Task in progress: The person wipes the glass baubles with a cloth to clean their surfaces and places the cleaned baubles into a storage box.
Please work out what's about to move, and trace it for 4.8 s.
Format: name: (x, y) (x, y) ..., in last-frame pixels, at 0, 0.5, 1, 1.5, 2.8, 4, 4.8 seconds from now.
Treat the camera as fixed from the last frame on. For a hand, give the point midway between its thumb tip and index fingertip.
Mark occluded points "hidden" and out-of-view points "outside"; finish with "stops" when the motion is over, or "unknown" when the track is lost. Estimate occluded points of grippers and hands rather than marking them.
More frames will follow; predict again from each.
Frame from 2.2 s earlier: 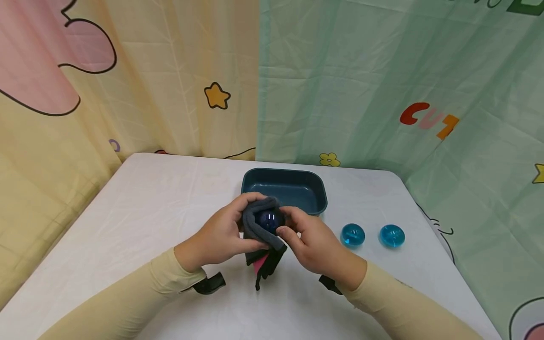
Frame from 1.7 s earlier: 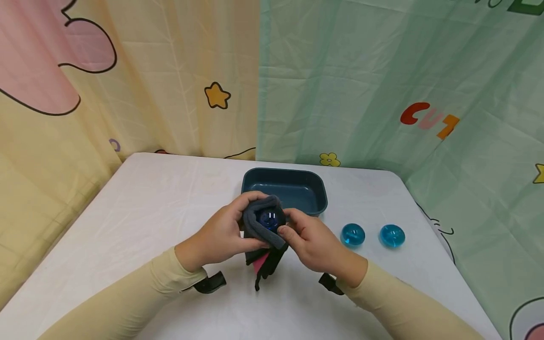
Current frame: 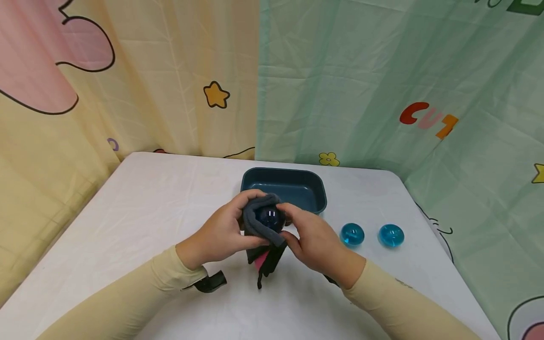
dark gray and pink cloth: (260, 235) (259, 233) (261, 235) (260, 236) (259, 234) (258, 231) (229, 222)
dark blue glass ball: (270, 217) (269, 215) (271, 217) (270, 217) (270, 214) (273, 212) (285, 198)
left hand: (267, 219) (266, 219) (268, 220) (267, 220) (267, 217) (264, 215) (229, 210)
right hand: (276, 222) (275, 219) (276, 217) (275, 220) (274, 218) (275, 215) (287, 200)

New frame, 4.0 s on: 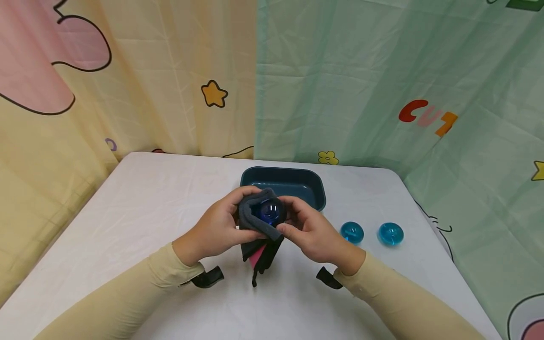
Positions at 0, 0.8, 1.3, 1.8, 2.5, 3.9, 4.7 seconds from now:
dark gray and pink cloth: (257, 231) (227, 222) (207, 219) (206, 222) (209, 224) (213, 226) (217, 227)
dark blue glass ball: (272, 212) (276, 200) (275, 183) (268, 181) (260, 176) (258, 188) (261, 200)
left hand: (262, 215) (228, 210) (208, 206) (211, 210) (215, 212) (219, 213) (223, 214)
right hand: (273, 215) (286, 200) (282, 182) (268, 181) (258, 176) (255, 189) (270, 180)

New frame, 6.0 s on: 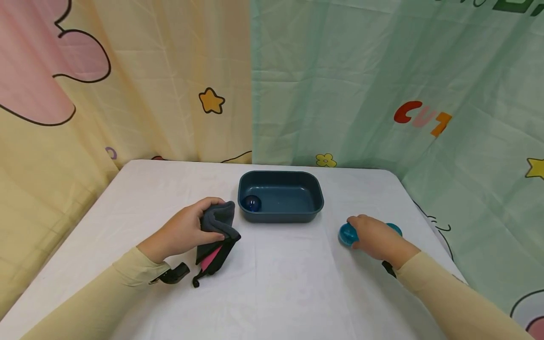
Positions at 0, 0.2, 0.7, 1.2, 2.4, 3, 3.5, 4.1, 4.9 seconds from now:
dark gray and pink cloth: (218, 235) (219, 236) (242, 236) (256, 240) (253, 245) (253, 241) stops
turquoise glass ball: (348, 234) (347, 236) (295, 232) (268, 223) (263, 227) (263, 224) stops
left hand: (222, 222) (223, 222) (244, 221) (263, 225) (263, 229) (262, 225) stops
right hand: (351, 237) (348, 238) (294, 235) (270, 228) (269, 230) (269, 227) stops

